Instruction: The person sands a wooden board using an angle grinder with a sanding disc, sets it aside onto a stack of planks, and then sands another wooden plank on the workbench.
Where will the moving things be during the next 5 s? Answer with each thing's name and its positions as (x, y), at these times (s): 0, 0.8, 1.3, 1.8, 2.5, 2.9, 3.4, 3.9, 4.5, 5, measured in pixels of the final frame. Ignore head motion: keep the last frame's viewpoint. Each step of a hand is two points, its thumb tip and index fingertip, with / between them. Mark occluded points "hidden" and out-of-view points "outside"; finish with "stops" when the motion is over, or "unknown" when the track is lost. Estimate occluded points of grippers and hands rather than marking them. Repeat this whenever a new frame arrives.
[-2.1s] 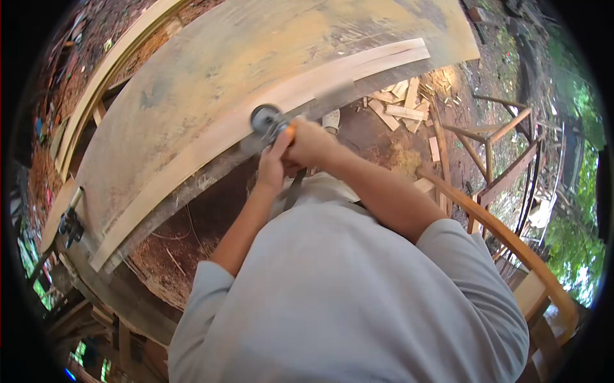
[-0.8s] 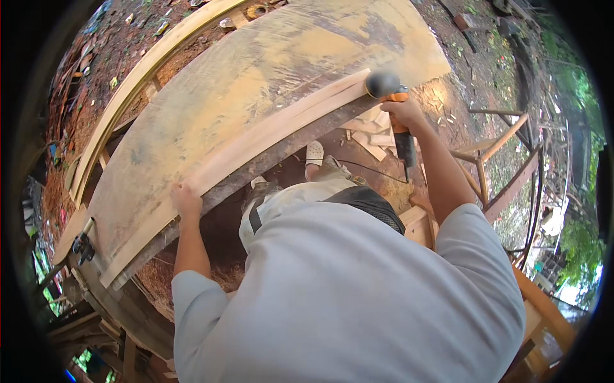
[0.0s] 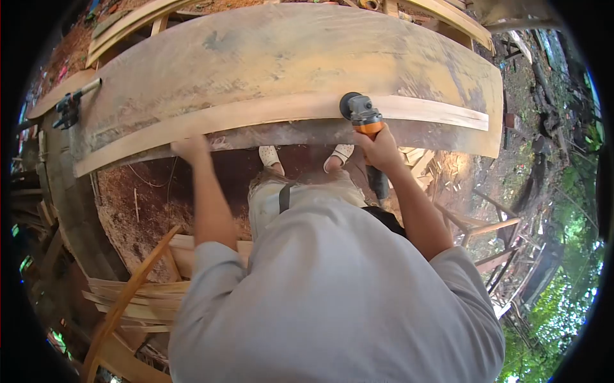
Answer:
orange and black angle grinder: (369, 131) (223, 137) (333, 114) (421, 122) (456, 134) (488, 139) (482, 148) (379, 138) (188, 144) (219, 128)
left hand: (201, 121)/(195, 122) (219, 133)/(238, 140) (333, 106)/(336, 126) (263, 112)/(248, 109) (353, 95)/(340, 91) (351, 93)/(338, 92) (273, 125)/(267, 97) (316, 138)/(306, 135) (177, 138)/(197, 139) (202, 116)/(220, 123)
right hand: (358, 135)/(371, 127) (218, 147)/(234, 136) (321, 121)/(331, 116) (406, 119)/(408, 119) (447, 128)/(449, 130) (480, 132)/(479, 134) (473, 143)/(473, 143) (363, 139)/(370, 136) (177, 152)/(189, 144) (212, 137)/(229, 130)

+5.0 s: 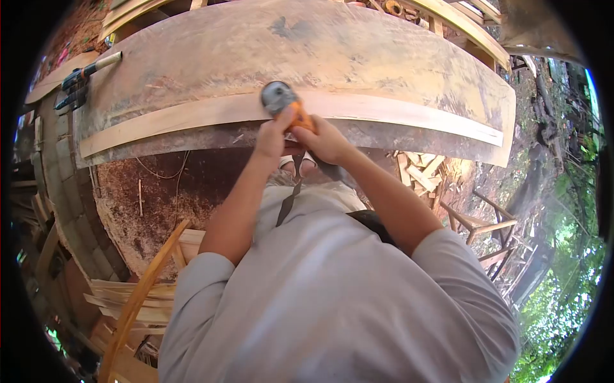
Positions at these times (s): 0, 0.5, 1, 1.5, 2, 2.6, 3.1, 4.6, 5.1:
orange and black angle grinder: (299, 123) (384, 141) (224, 141) (142, 149) (215, 123) (353, 128) (195, 126) (169, 149) (107, 165)
left hand: (288, 107)/(299, 117) (390, 135)/(384, 141) (216, 136)/(232, 145) (130, 144)/(150, 141) (203, 116)/(223, 123) (230, 119)/(224, 112) (147, 145)/(158, 152) (160, 142)/(178, 151) (98, 162)/(112, 163)
right hand: (294, 131)/(303, 125) (378, 142)/(375, 137) (218, 149)/(233, 136) (138, 156)/(148, 142) (209, 134)/(218, 121) (342, 122)/(343, 124) (188, 128)/(192, 122) (166, 149)/(173, 144) (101, 170)/(112, 160)

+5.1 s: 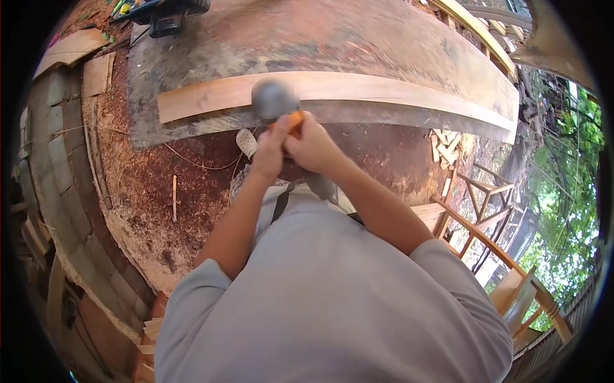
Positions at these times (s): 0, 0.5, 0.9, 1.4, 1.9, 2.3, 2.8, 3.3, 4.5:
orange and black angle grinder: (293, 126) (326, 117) (370, 121) (208, 124) (217, 124) (185, 107) (273, 105) (177, 118) (180, 128)
left hand: (282, 117)/(296, 124) (320, 107)/(330, 117) (378, 107)/(376, 120) (190, 118)/(219, 122) (202, 113)/(228, 120) (162, 102)/(192, 101) (263, 92)/(279, 107) (156, 113)/(187, 108) (164, 125)/(191, 113)
right hand: (282, 132)/(293, 120) (316, 124)/(322, 115) (363, 121)/(358, 117) (198, 134)/(209, 119) (201, 133)/(210, 122) (176, 116)/(189, 107) (264, 109)/(267, 105) (172, 127)/(183, 115) (176, 143)/(188, 132)

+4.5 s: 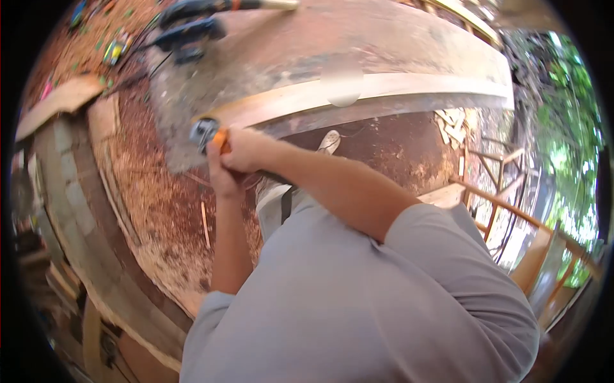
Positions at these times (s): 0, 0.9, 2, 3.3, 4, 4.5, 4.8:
orange and black angle grinder: (225, 144) (446, 98) (484, 143) (463, 85) (472, 78) stops
long pale wooden plank: (391, 84) (391, 84) (391, 84) (426, 48) (459, 86) (458, 103) (437, 160)
left hand: (211, 142)/(232, 129) (332, 108)/(308, 106) (461, 156)/(452, 146) (498, 73)/(492, 57) (490, 109)/(483, 92) (478, 93)/(487, 85) (475, 134)/(484, 128)
right hand: (226, 157)/(233, 147) (442, 95)/(442, 101) (493, 138)/(488, 136) (463, 81)/(460, 81) (501, 96)/(496, 86) (503, 136)/(501, 136) (470, 189)/(489, 182)

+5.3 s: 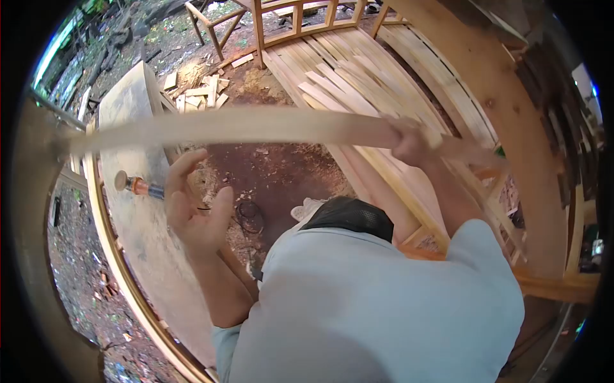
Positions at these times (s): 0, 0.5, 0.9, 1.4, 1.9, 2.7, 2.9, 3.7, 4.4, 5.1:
orange and black angle grinder: (139, 187) (139, 187) (139, 187) (139, 187) (139, 187) (139, 187) (139, 187) (156, 139) (168, 180) (188, 264)
long pale wooden plank: (288, 125) (378, 85) (365, 99) hidden hidden hidden hidden hidden hidden hidden
long yellowish wooden plank: hidden hidden hidden (133, 291) (133, 291) (129, 281) (142, 256) (169, 203) (206, 224) (208, 240)
left hand: (229, 187)/(212, 169) (264, 169)/(256, 167) (247, 210)/(242, 214) (231, 287)/(229, 289) (174, 341)/(172, 341) (152, 343)/(148, 349) (166, 329)/(163, 341) (215, 292)/(210, 305) (213, 297)/(207, 304) (227, 255)/(228, 253)
right hand: (391, 141)/(382, 116) (443, 143)/(446, 139) (422, 157)/(427, 151) (216, 172)/(216, 169) (167, 263)/(155, 251) (167, 263)/(155, 249) (166, 261)/(155, 249) (161, 152)/(163, 150) (162, 181)/(161, 182) (190, 274)/(191, 271)

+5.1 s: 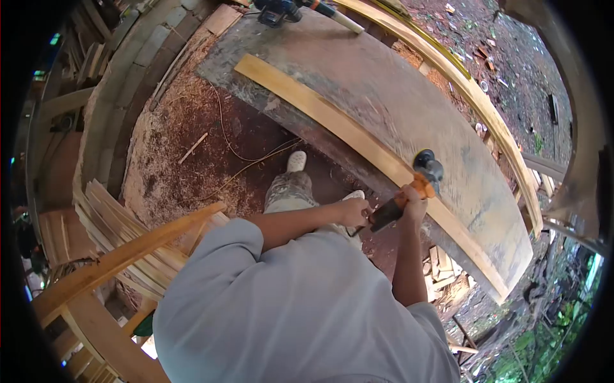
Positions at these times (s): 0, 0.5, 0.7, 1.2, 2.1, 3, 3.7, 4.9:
orange and black angle grinder: (413, 193) (313, 123) (278, 94) (244, 65) (359, 150) (241, 68) (361, 150) (243, 76)
left hand: (370, 221)/(370, 219) (314, 113)/(324, 125) (277, 83)/(287, 98) (241, 53)/(253, 65) (368, 141)/(367, 155) (240, 57)/(249, 70) (373, 142)/(368, 157) (234, 71)/(235, 82)
right hand: (408, 185)/(408, 184) (312, 121)/(315, 126) (277, 95)/(282, 98) (240, 63)/(246, 67) (356, 149)/(356, 150) (238, 70)/(251, 74) (358, 147)/(357, 152) (235, 79)/(252, 80)

